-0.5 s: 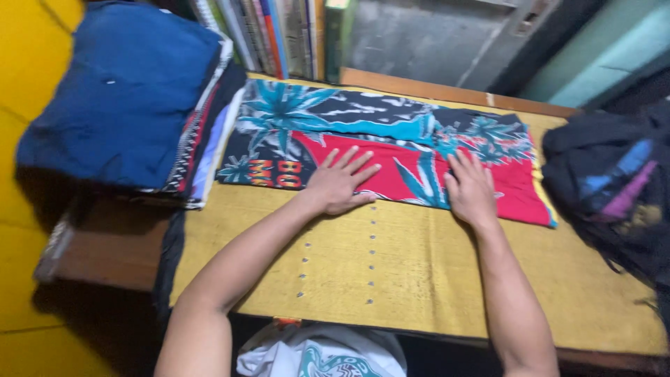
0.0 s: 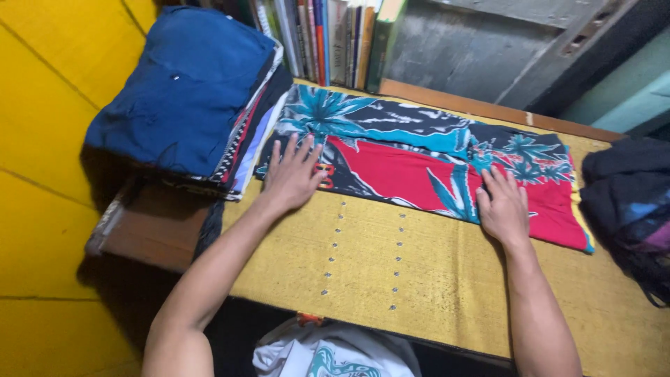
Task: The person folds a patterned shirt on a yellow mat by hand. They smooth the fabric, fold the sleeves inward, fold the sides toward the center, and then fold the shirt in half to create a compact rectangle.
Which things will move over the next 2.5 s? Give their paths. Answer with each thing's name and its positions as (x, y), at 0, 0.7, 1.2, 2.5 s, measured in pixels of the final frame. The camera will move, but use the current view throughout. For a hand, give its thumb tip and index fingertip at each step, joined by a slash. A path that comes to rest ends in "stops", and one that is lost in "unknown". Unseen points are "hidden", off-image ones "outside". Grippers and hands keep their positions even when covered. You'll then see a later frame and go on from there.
left hand: (325, 173)/(319, 148) (431, 213)/(434, 186) (319, 174)/(309, 147) (324, 179)/(317, 148)

